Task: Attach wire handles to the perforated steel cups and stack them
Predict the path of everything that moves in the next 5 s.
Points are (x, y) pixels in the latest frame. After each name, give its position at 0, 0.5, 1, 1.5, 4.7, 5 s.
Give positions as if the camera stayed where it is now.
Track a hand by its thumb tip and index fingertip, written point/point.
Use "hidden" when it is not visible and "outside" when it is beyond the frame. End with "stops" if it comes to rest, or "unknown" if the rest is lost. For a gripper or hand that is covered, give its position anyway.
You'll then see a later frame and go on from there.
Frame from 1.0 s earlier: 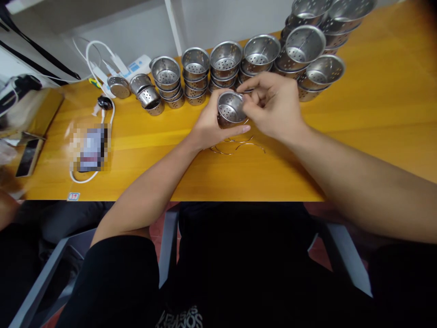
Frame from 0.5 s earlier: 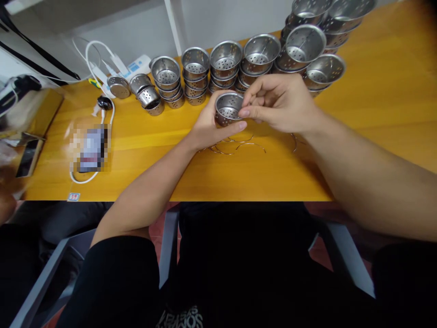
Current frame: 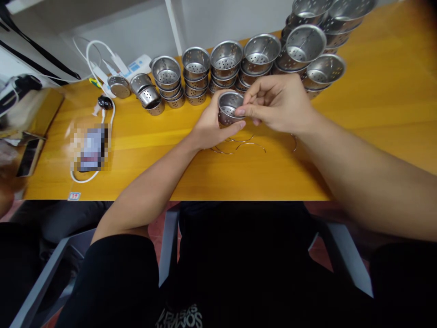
perforated steel cup: (231, 107) (231, 106) (228, 102) (227, 102) (259, 59) (259, 59)
curved wire handle: (236, 108) (238, 106) (242, 90) (234, 93) hidden hidden
left hand: (237, 123)/(236, 93) (236, 123)/(234, 90) (237, 115)/(225, 79) (235, 117)/(226, 76) (232, 123)/(234, 100) (232, 124)/(236, 104)
right hand: (234, 120)/(244, 109) (231, 126)/(242, 112) (234, 110)/(239, 95) (236, 113)/(234, 107) (252, 59)/(248, 54) (252, 69)/(252, 62)

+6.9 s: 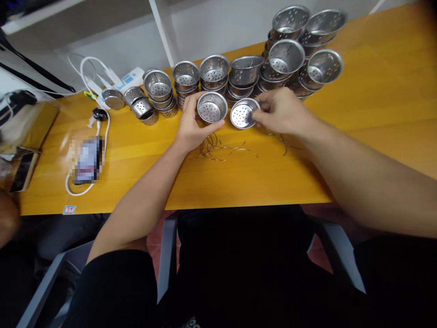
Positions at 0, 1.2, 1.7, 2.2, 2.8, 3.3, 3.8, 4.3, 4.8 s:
curved wire handle: hidden hidden hidden hidden hidden (235, 120) (237, 98) (250, 93) (242, 94)
right hand: (253, 118)/(247, 115) (220, 144)/(221, 148) (230, 143)/(229, 148) (230, 147)/(233, 149) (224, 147)/(225, 150) (229, 122)/(225, 124) (237, 103)/(235, 102) (240, 95)/(245, 99) (235, 103)/(240, 99)

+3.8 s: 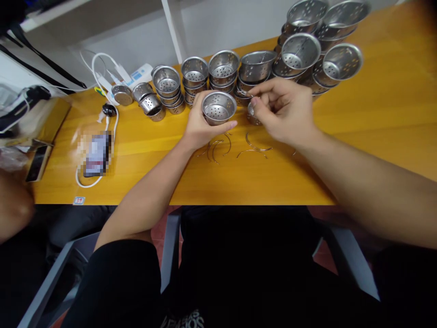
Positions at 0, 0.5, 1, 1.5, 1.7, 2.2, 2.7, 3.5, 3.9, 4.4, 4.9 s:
perforated steel cup: (219, 108) (220, 108) (221, 110) (224, 111) (225, 111) (224, 110) (222, 111) (231, 115) (232, 116) (226, 116) (227, 116)
curved wire handle: (246, 94) (259, 89) (251, 90) (251, 88) (250, 88) (249, 90) (247, 92) (240, 103) (236, 107) (235, 111) (231, 117)
right hand: (245, 99)/(243, 98) (249, 91)/(254, 95) (243, 99)/(248, 95) (245, 97)/(248, 93) (246, 96)/(248, 92) (247, 97)/(246, 95) (243, 99)/(245, 98) (227, 107)/(239, 107) (226, 110)/(236, 110) (234, 124)/(239, 117) (238, 130)/(240, 120)

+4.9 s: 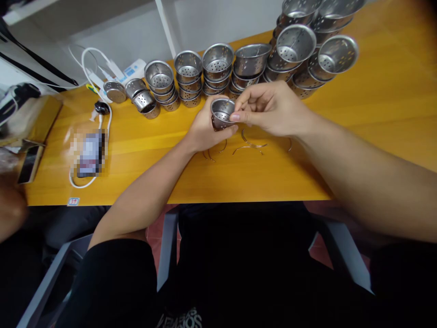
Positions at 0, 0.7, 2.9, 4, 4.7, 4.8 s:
perforated steel cup: (223, 113) (222, 109) (346, 43) hidden (347, 43) (347, 43)
perforated steel cup: (249, 109) (249, 109) (249, 109) (249, 109) (241, 108) (233, 112)
left hand: (232, 128)/(227, 100) (229, 123)/(219, 90) (231, 127)/(227, 93) (229, 130)/(227, 98) (231, 131)/(225, 92) (232, 133)/(224, 88)
right hand: (233, 127)/(235, 116) (229, 115)/(223, 112) (312, 85)/(330, 29) (310, 62)/(300, 65) (247, 121)/(247, 121) (241, 125)/(240, 124)

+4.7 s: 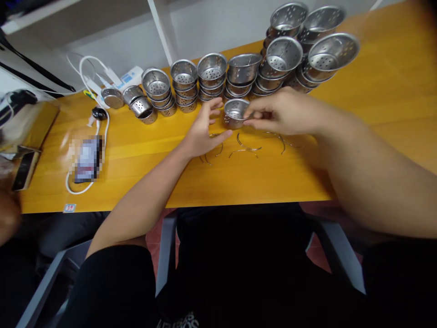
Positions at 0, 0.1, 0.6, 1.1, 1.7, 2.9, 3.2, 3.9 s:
perforated steel cup: (236, 113) (228, 118) (214, 115) (212, 112) (212, 112) (221, 117) stops
curved wire handle: (240, 140) (240, 140) (240, 140) (237, 135) (240, 125) (231, 106) (230, 106) (227, 111)
left hand: (227, 135)/(221, 98) (228, 138)/(219, 95) (222, 124)/(209, 90) (220, 122)/(205, 91) (221, 122)/(205, 89) (229, 134)/(220, 100) (234, 138)/(222, 101) (236, 136)/(223, 105)
right hand: (242, 126)/(243, 125) (237, 130)/(236, 129) (253, 149)/(254, 143) (249, 144)/(250, 145) (247, 138)/(252, 135) (223, 111)/(227, 113) (220, 113)/(225, 115) (219, 114)/(221, 111)

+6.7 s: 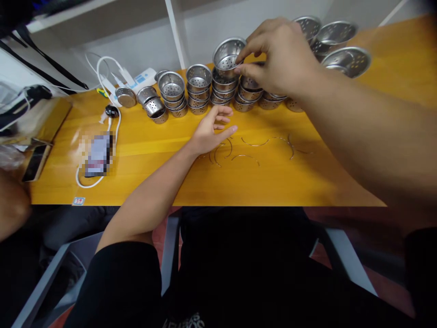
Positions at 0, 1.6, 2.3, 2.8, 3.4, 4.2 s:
stack of perforated steel cups: (308, 28) (289, 39) (276, 56) (257, 79) (235, 93) hidden
left hand: (233, 130)/(230, 114) (233, 132)/(231, 118) (233, 132)/(231, 118) (242, 133)/(230, 98) (239, 127)/(227, 96) unknown
right hand: (231, 74)/(231, 62) (275, 61)/(284, 51) unknown

